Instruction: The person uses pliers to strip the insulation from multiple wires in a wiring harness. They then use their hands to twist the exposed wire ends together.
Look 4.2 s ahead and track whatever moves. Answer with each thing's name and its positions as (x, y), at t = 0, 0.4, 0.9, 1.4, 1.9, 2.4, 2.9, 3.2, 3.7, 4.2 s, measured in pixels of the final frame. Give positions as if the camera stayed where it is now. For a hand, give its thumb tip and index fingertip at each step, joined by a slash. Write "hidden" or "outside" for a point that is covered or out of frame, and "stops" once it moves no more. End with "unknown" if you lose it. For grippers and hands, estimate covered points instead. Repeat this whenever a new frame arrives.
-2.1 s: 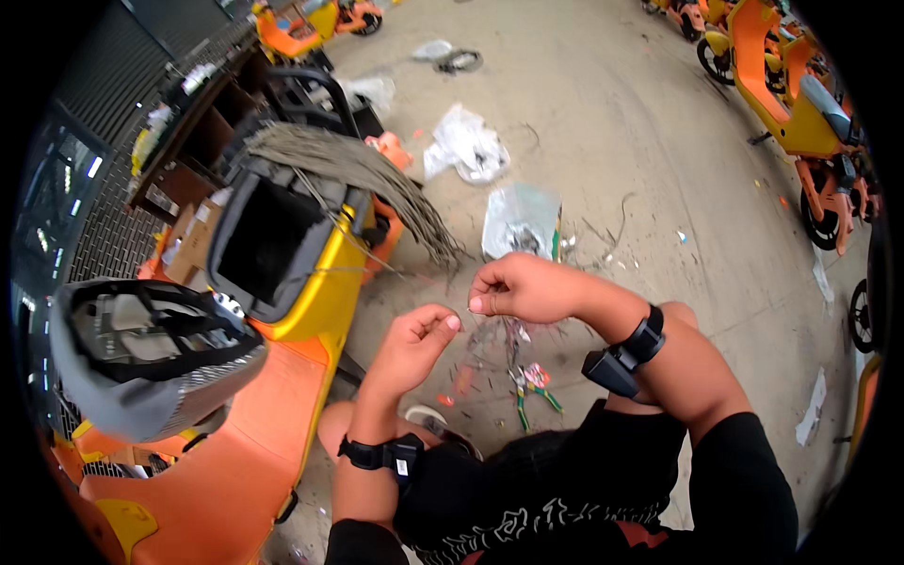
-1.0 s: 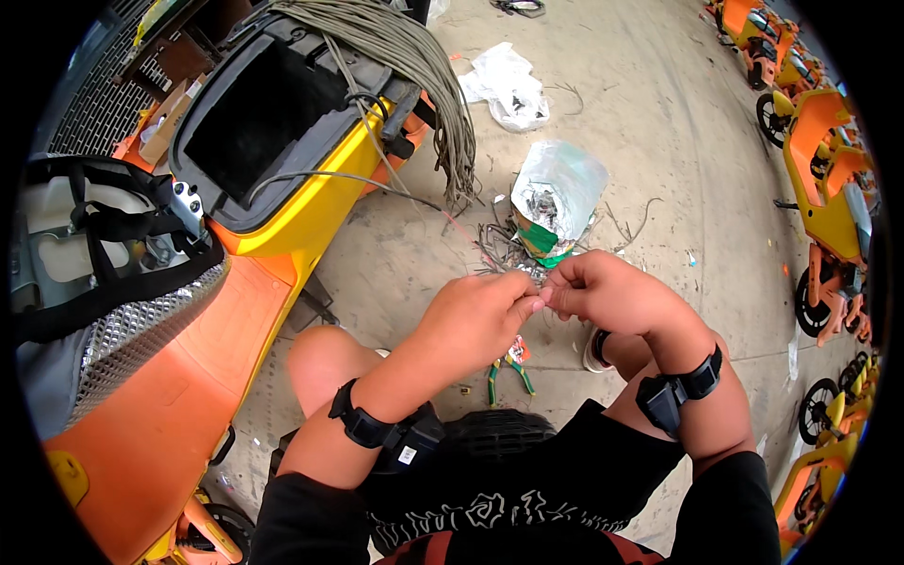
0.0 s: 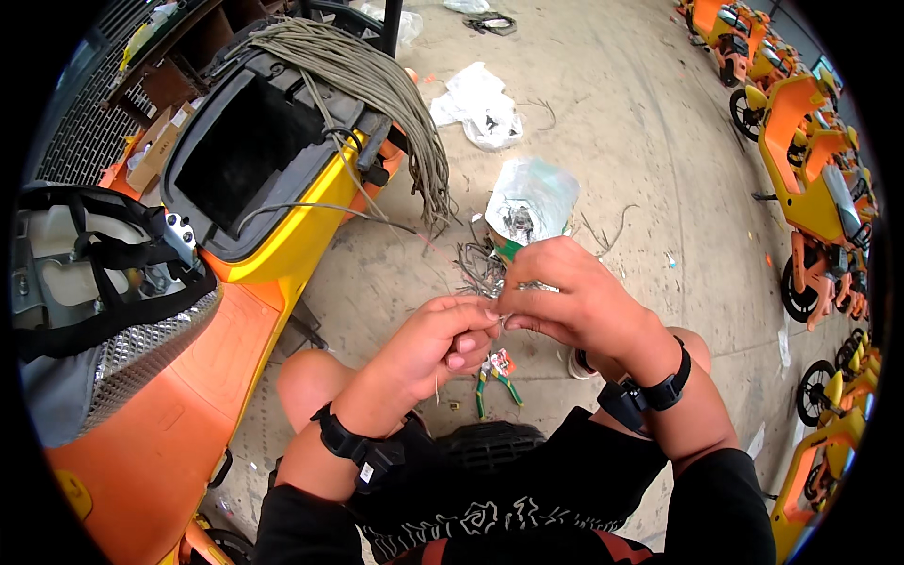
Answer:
short thin wire: (497, 319) (497, 319) (501, 310) (493, 310) (506, 307) (486, 303) (506, 311) (485, 301) (503, 308) (494, 312)
left hand: (488, 314)/(486, 327) (487, 317)/(484, 332) (491, 330)/(483, 325) (490, 305)/(491, 318) (497, 317)/(491, 314) (474, 300)/(480, 312) (498, 317)/(490, 313) (478, 299)/(481, 309) (500, 316)/(490, 316) (484, 310)/(488, 322)
right hand: (520, 329)/(499, 307) (524, 327)/(509, 313) (509, 307)/(519, 330) (522, 326)/(515, 245) (512, 296)/(526, 316) (514, 330)/(503, 278) (506, 297)/(518, 331) (515, 326)/(510, 263) (504, 296)/(520, 331) (507, 321)/(513, 295)

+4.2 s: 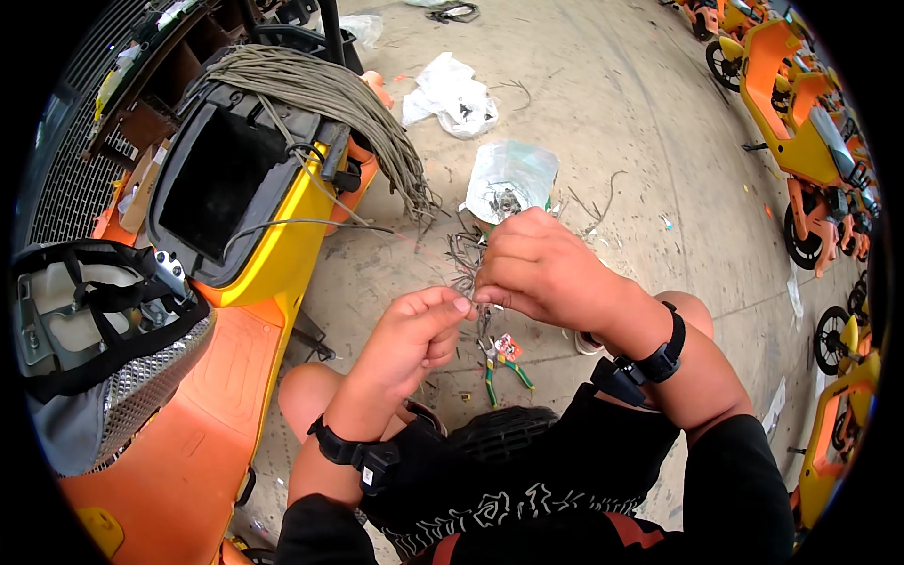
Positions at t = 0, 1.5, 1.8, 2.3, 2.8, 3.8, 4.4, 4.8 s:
short thin wire: (472, 301) (478, 294) (482, 289) (478, 300) (472, 294) (489, 308) (471, 309) (490, 301)
left hand: (462, 300)/(468, 311) (471, 300)/(477, 313) (472, 300)/(465, 306) (466, 302)/(471, 320) (465, 297)/(467, 312) (483, 317)/(464, 322) (440, 270)/(472, 326) (444, 272)/(492, 310)
right hand: (485, 308)/(487, 282) (487, 293)/(499, 278) (489, 283)/(503, 296) (489, 303)/(491, 286) (493, 319)/(476, 271) (495, 304)/(501, 311) (496, 319)/(487, 310) (514, 298)/(510, 292)

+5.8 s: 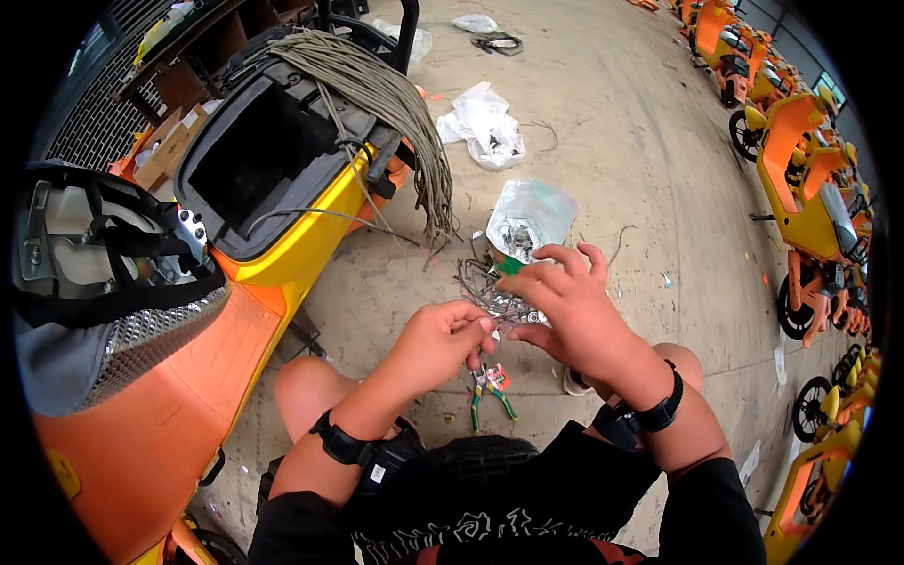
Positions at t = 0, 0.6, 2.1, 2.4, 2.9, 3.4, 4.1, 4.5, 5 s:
right hand: (520, 334)/(512, 296) (514, 329)/(518, 323) (515, 331)/(517, 332) (500, 333)/(503, 320) (511, 331)/(514, 327) (501, 330)/(504, 320) (505, 333)/(507, 324) (506, 329)/(509, 323) (515, 329)/(514, 330)

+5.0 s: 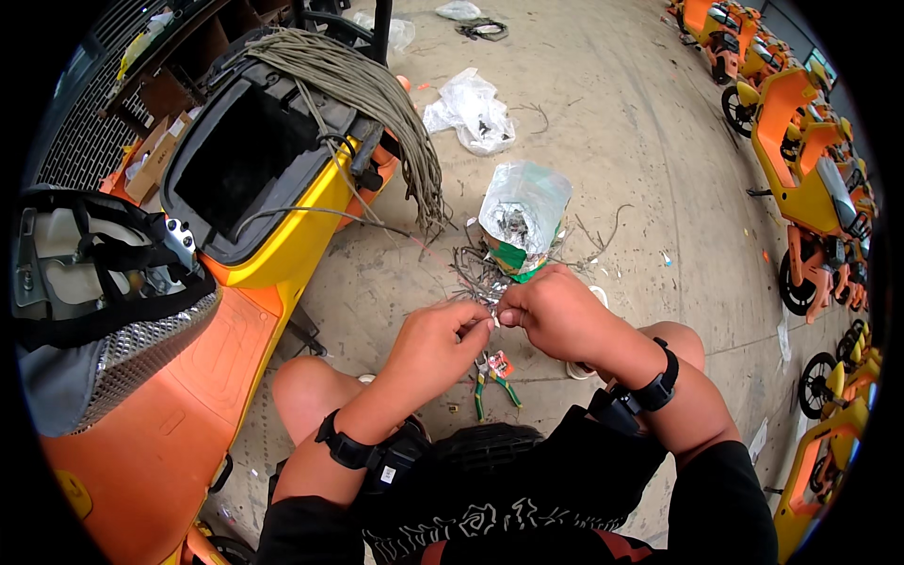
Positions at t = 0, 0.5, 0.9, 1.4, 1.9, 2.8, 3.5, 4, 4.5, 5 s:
right hand: (512, 316)/(511, 317) (503, 312)/(503, 305) (509, 313)/(506, 309) (498, 325)/(502, 312) (502, 321)/(504, 311) (500, 327)/(499, 315) (502, 318)/(501, 314) (494, 325)/(505, 321) (498, 326)/(504, 317) (504, 327)/(510, 324)

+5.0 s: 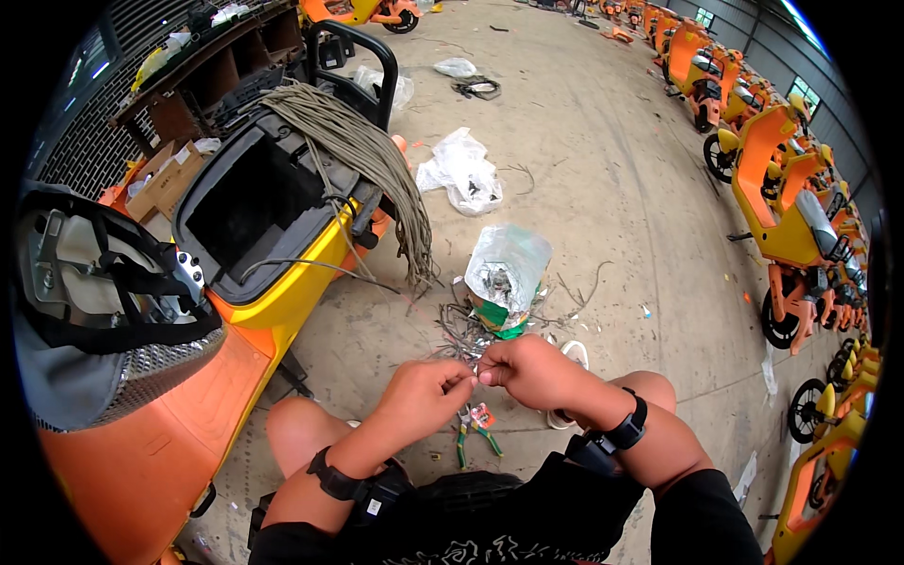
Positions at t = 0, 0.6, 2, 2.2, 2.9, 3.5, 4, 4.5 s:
short thin wire: (476, 374) (468, 371) (468, 366) (468, 366) (476, 372) (472, 367) (476, 361) (477, 345)
left hand: (470, 383)/(468, 381) (461, 377)/(461, 374) (466, 367)/(464, 370) (467, 369)/(464, 369) (470, 376)/(467, 374) (466, 370)/(465, 373) (468, 368)/(465, 360) (467, 353)/(472, 344)
right hand: (484, 377)/(490, 375) (477, 375)/(485, 371) (476, 371)/(484, 360) (477, 371)/(485, 363) (483, 377)/(490, 376) (482, 369)/(486, 361) (482, 361)/(485, 362) (491, 326)/(480, 331)

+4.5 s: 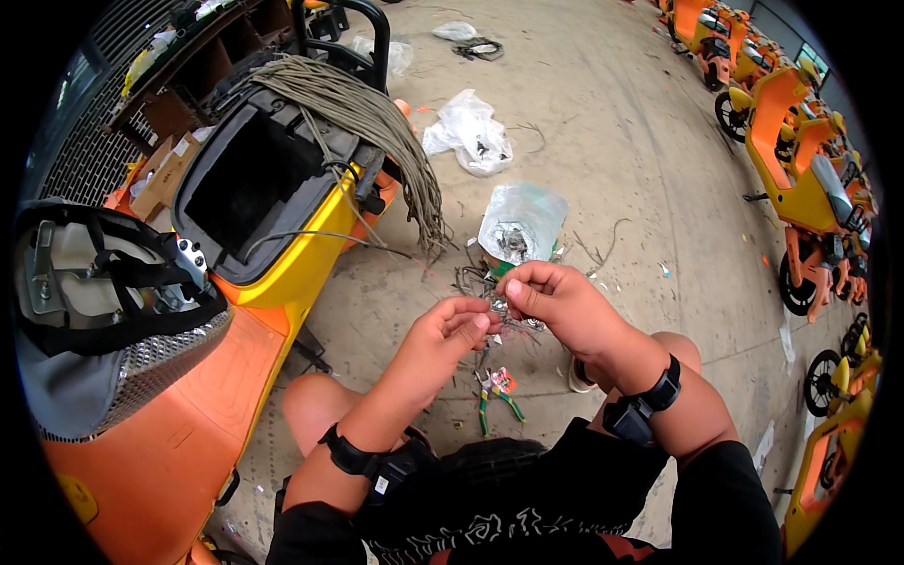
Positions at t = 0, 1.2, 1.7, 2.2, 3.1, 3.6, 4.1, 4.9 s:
short thin wire: (494, 308) (490, 327) (461, 339) hidden hidden hidden hidden hidden
single gray cable with exposed ends: (329, 234) (329, 234) (329, 234) (329, 234) (329, 234) (329, 234) (329, 234) (330, 259)
left hand: (484, 317)/(489, 307) (482, 323)/(498, 336) (460, 321)/(463, 332) (447, 402)/(449, 406) (443, 426)/(447, 431) (435, 415)/(439, 416) (408, 257)/(420, 252) (436, 313)/(444, 311)
right hand: (508, 287)/(497, 293) (518, 260)/(508, 263) (513, 251)/(539, 213) (526, 258)/(545, 220) (520, 289)/(527, 249) (507, 296)/(514, 255) (491, 297)/(499, 258) (384, 298)/(397, 297)

